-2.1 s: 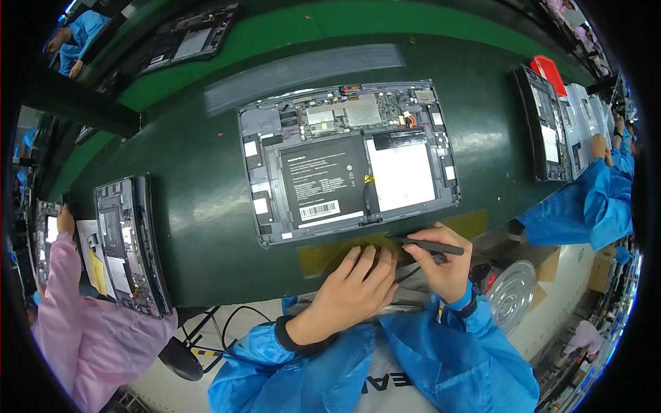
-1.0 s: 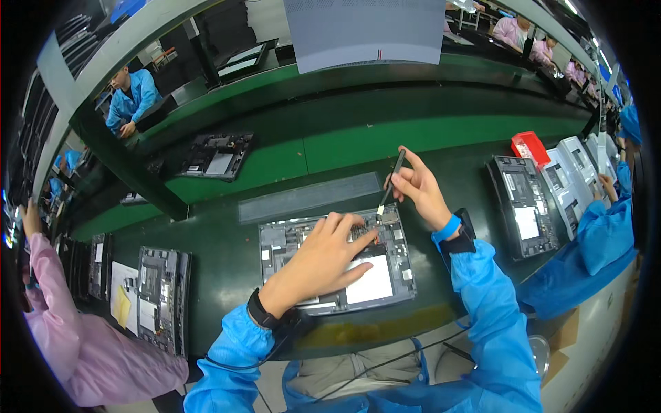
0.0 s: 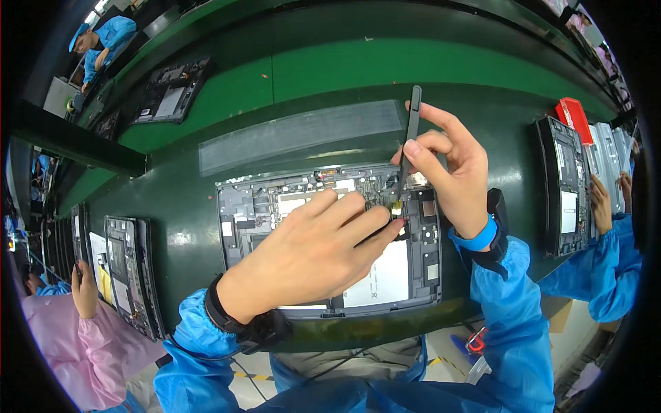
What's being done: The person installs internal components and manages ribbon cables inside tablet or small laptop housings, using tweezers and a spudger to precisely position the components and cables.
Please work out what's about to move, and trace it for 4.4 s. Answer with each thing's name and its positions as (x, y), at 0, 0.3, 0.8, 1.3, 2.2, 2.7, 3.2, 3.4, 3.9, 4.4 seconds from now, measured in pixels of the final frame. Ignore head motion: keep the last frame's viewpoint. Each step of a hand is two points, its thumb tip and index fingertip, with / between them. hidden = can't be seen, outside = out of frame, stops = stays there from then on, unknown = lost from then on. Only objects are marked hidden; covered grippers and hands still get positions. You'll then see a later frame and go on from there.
black tweezers: (410, 139) (403, 143) (396, 145) (445, 152) (450, 179) (462, 193) (462, 196) (464, 200) (440, 247) (465, 217)
left hand: (360, 253)/(396, 227) (358, 248)/(394, 229) (361, 249)/(395, 229) (351, 262)/(378, 197) (371, 258)/(396, 224) (365, 256)/(393, 222) (361, 257)/(392, 224) (361, 258)/(392, 226) (359, 259)/(387, 232) (363, 257)/(393, 226)
right hand: (404, 147)/(410, 107) (396, 154)/(398, 120) (396, 160)/(394, 120) (429, 164)/(433, 154) (424, 187)/(424, 179) (441, 203)/(443, 187) (437, 208)/(438, 187) (436, 209)/(438, 183) (425, 246)/(415, 233) (439, 222)/(449, 203)

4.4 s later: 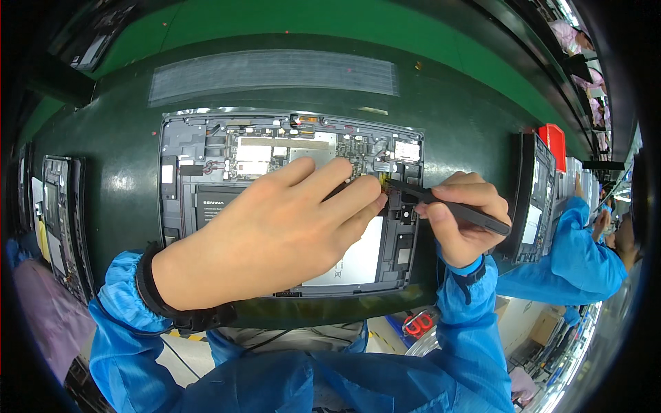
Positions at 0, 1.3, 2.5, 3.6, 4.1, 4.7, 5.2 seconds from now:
black tweezers: (452, 206) (473, 195) (451, 154) (391, 176) (374, 168) (338, 196) (352, 180)
open tablet housing: (292, 202) (292, 202) (279, 66) outside stops
black ribbon cable: hidden hidden hidden hidden (335, 164) (300, 199) (294, 220)
left hand: (325, 228)/(369, 199) (333, 230)/(376, 191) (130, 57)/(145, 41) (272, 243)/(302, 228) (293, 230)/(297, 203) (293, 239)/(285, 212) (291, 241)/(294, 210)
right hand: (422, 205)/(438, 187) (444, 181)/(459, 177) (460, 136)/(426, 163) (393, 183)/(397, 169) (368, 168)/(368, 154) (337, 209)/(320, 180) (356, 191)/(361, 170)

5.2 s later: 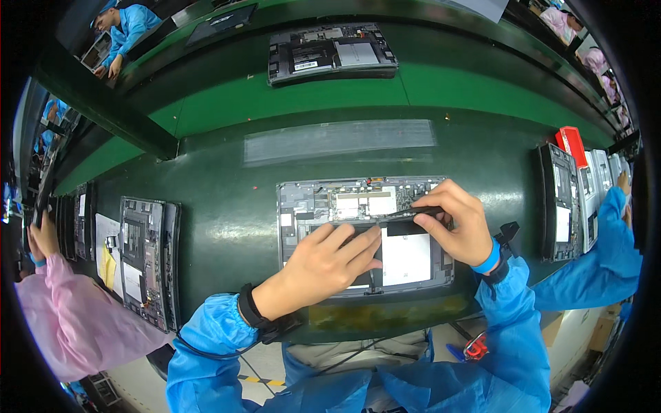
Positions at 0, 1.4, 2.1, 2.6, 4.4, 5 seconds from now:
black tweezers: (413, 213) (410, 218) (421, 217) (426, 212) (419, 247) (438, 298)
left hand: (372, 265)/(374, 240) (371, 263)/(376, 240) (374, 260)/(379, 237) (375, 255)/(380, 235) (382, 255)/(383, 234) (384, 289)/(383, 280)
right hand: (417, 221)/(418, 205) (410, 226)/(410, 212) (416, 220)/(426, 215) (406, 217)/(415, 215) (413, 231)/(392, 215) (424, 294)/(432, 282)

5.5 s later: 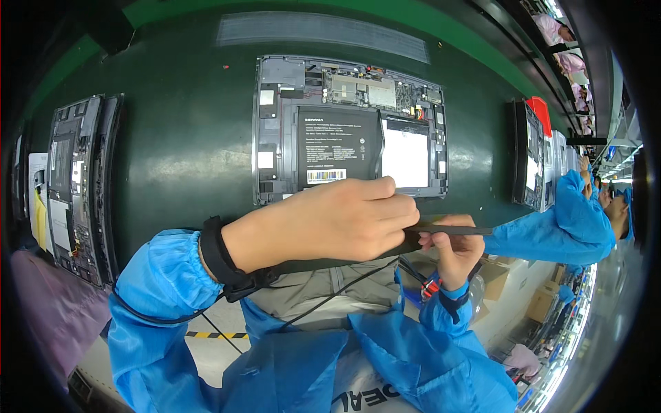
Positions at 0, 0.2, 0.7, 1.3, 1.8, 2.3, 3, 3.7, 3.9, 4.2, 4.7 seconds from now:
black tweezers: (450, 229) (445, 231) (442, 235) (464, 238) (456, 156) (431, 170) (445, 170) (436, 162) (437, 163) (434, 162) (430, 160)
small yellow tape piece: hidden hidden hidden hidden (399, 141) (380, 160) (381, 157) (383, 154) (383, 152) (384, 155) (379, 156)
left hand: (367, 242)/(373, 225) (356, 246)/(385, 213) (353, 250)/(383, 217) (360, 250)/(385, 217) (354, 194)/(371, 163) (352, 205)/(370, 169) (354, 207)/(372, 168) (357, 202)/(370, 170) (357, 200)/(371, 169) (359, 201)/(372, 170) (356, 196)/(369, 165)
right hand: (430, 238)/(435, 226) (424, 230)/(428, 224) (416, 232)/(420, 222) (451, 239)/(463, 223) (429, 160)/(438, 146) (407, 179)/(421, 162) (424, 176)/(436, 163) (417, 164)/(424, 155) (416, 165)/(423, 155) (414, 163)/(423, 137) (410, 163)/(419, 138)

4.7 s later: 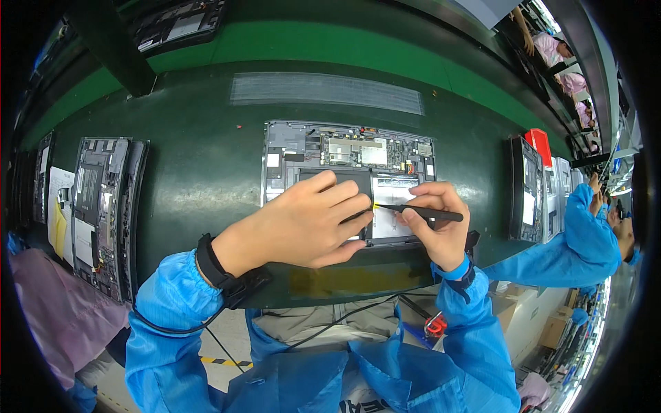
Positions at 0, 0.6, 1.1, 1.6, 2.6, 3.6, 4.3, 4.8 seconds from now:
black tweezers: (421, 211) (423, 215) (417, 225) (434, 231) (434, 265) (460, 271) (420, 276) (416, 301)
left hand: (352, 245)/(364, 218) (350, 248)/(359, 221) (352, 248)/(359, 222) (351, 247)/(367, 219) (341, 218)/(363, 185) (347, 292)/(366, 276) (350, 302)/(359, 282) (353, 306)/(360, 284)
right hand: (403, 214)/(411, 191) (406, 215)/(412, 208) (400, 226)/(405, 215) (416, 239)/(423, 221) (419, 263)/(420, 257) (450, 277)/(450, 266) (400, 275)/(404, 268) (394, 289)/(405, 281)

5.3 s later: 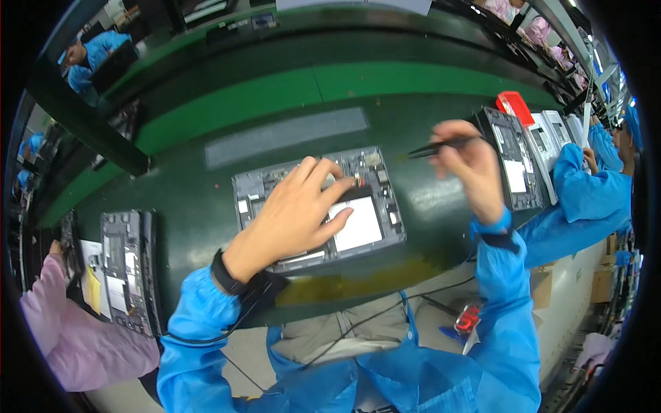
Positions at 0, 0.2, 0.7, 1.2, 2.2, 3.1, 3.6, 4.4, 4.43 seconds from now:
black tweezers: (444, 145) (384, 127) (390, 131) (371, 146) (366, 147) (381, 134) (371, 157) (404, 130) (404, 128)
open tablet housing: (319, 210) (319, 210) (319, 210) (319, 210) (319, 210) (319, 210) (319, 210) (325, 128) (325, 118)
small yellow tape piece: (401, 158) (389, 161) (364, 166) (357, 185) (357, 184) hidden hidden hidden hidden
left hand: (343, 214)/(350, 181) (350, 215)/(359, 179) (352, 225)/(371, 193) (343, 227)/(363, 209) (349, 233)/(363, 213) (350, 193)/(364, 182) (217, 215)/(191, 202) (217, 112)/(227, 109) (221, 101)/(232, 100)
right hand: (439, 149)/(437, 126) (376, 130)/(386, 103) (389, 132)/(406, 105) (367, 151)/(376, 119) (362, 158)/(371, 122) (377, 140)/(384, 119) (367, 161)/(365, 153) (393, 134)/(390, 130) (393, 132)/(389, 129)

